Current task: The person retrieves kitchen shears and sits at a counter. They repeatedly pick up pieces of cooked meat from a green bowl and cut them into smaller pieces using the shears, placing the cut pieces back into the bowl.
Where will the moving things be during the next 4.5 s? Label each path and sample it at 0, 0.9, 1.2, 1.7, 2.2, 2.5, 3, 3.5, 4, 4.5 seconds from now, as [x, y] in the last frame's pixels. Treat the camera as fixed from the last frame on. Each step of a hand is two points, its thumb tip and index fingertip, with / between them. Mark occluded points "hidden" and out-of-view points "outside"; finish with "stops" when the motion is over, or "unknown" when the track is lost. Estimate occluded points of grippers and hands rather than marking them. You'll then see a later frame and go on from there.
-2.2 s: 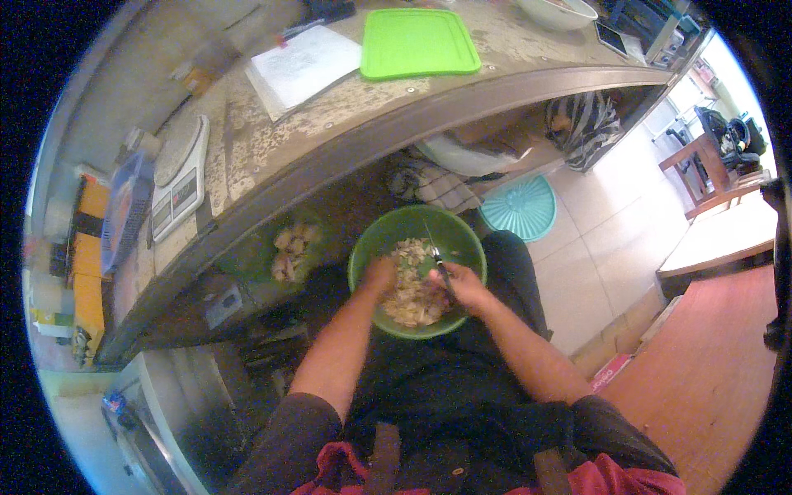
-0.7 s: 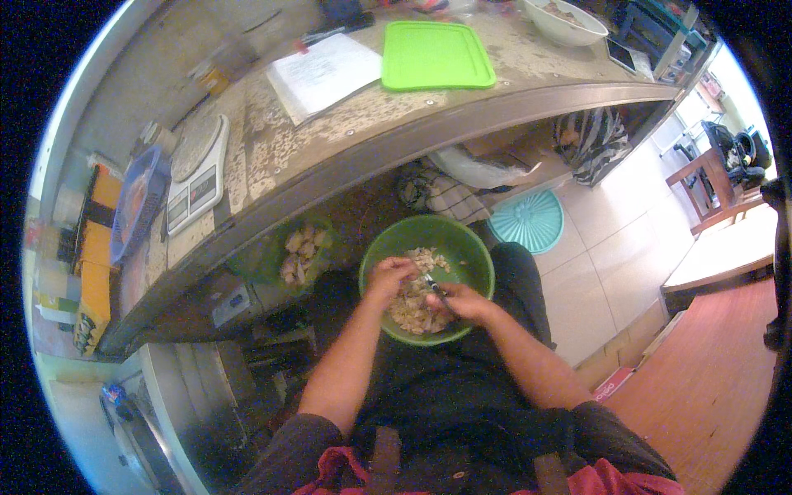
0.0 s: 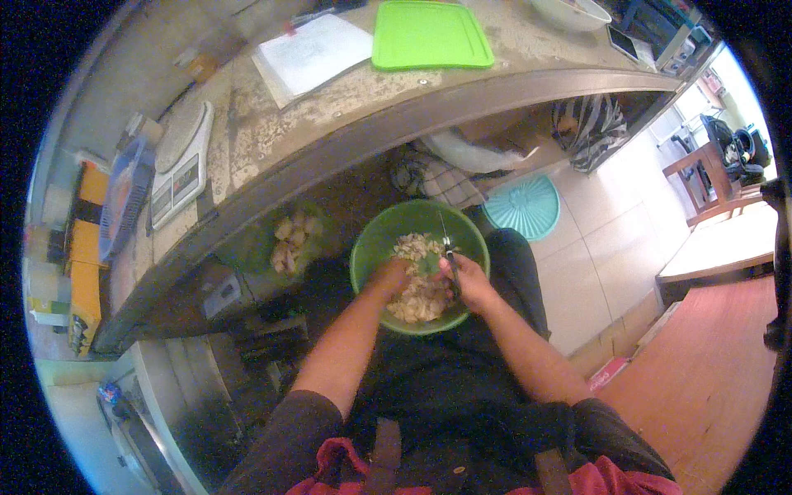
black-handled knife: [449, 251] [451, 250] [447, 249] [431, 262] [422, 270] stops
left hand: [406, 276]/[409, 265] [425, 297]/[429, 290] [417, 306]/[423, 296] [402, 252]/[402, 250] [395, 250]/[395, 246] stops
right hand: [440, 262]/[440, 263] [443, 258]/[442, 256] [438, 261]/[439, 257] [424, 284]/[437, 260] [419, 291]/[425, 276] [419, 293]/[426, 283] [417, 292]/[425, 276] stops

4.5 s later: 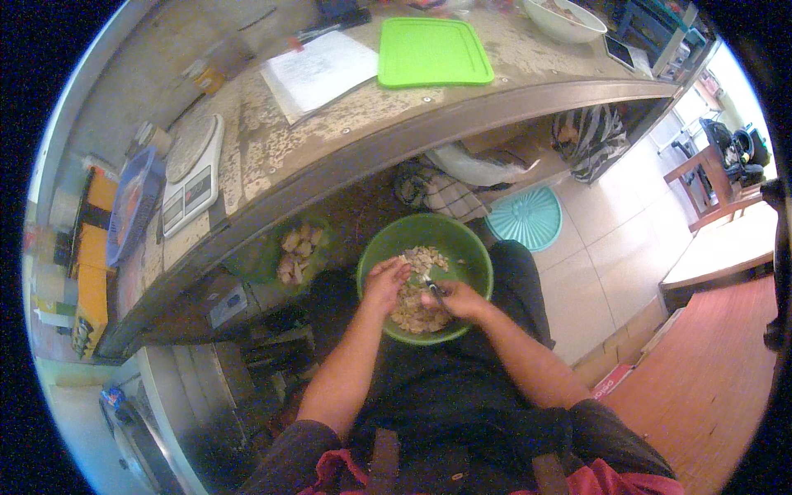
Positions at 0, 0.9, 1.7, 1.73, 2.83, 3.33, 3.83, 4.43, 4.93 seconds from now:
black-handled knife: [429, 283] [448, 264] [432, 277] [432, 277] [427, 283] [428, 281] [431, 278] [430, 280] [450, 262]
left hand: [400, 263]/[398, 260] [400, 281]/[402, 275] [394, 266]/[397, 266] [393, 264]/[397, 263] [399, 259]/[396, 254] [397, 256]/[390, 253] [400, 259]/[394, 254] [403, 256]/[396, 252] [412, 279]/[412, 270]
right hand: [421, 303]/[429, 288] [438, 277]/[442, 272] [427, 296]/[436, 275] [426, 298]/[433, 279] [423, 300]/[424, 291] [423, 299]/[426, 293] [425, 298]/[431, 287] [424, 301]/[433, 291] [442, 272]/[440, 272]

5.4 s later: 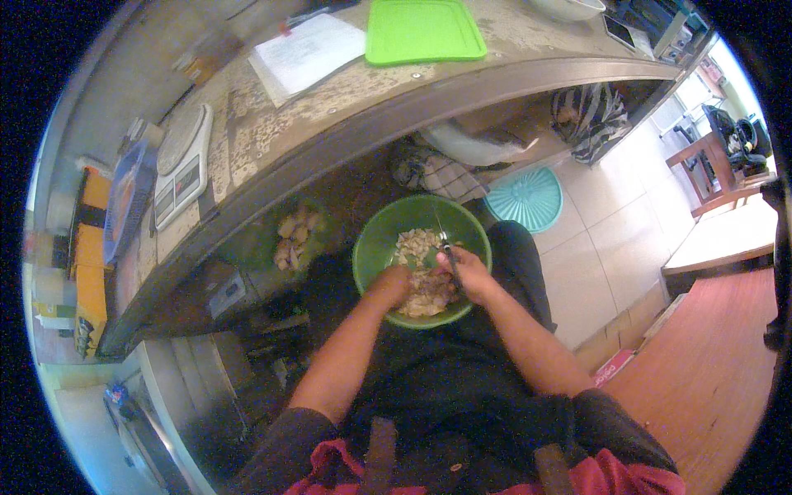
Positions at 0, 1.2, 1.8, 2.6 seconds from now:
left hand: [408, 287]/[407, 283] [408, 234]/[407, 231] [414, 284]/[410, 278] [406, 258]/[407, 257]

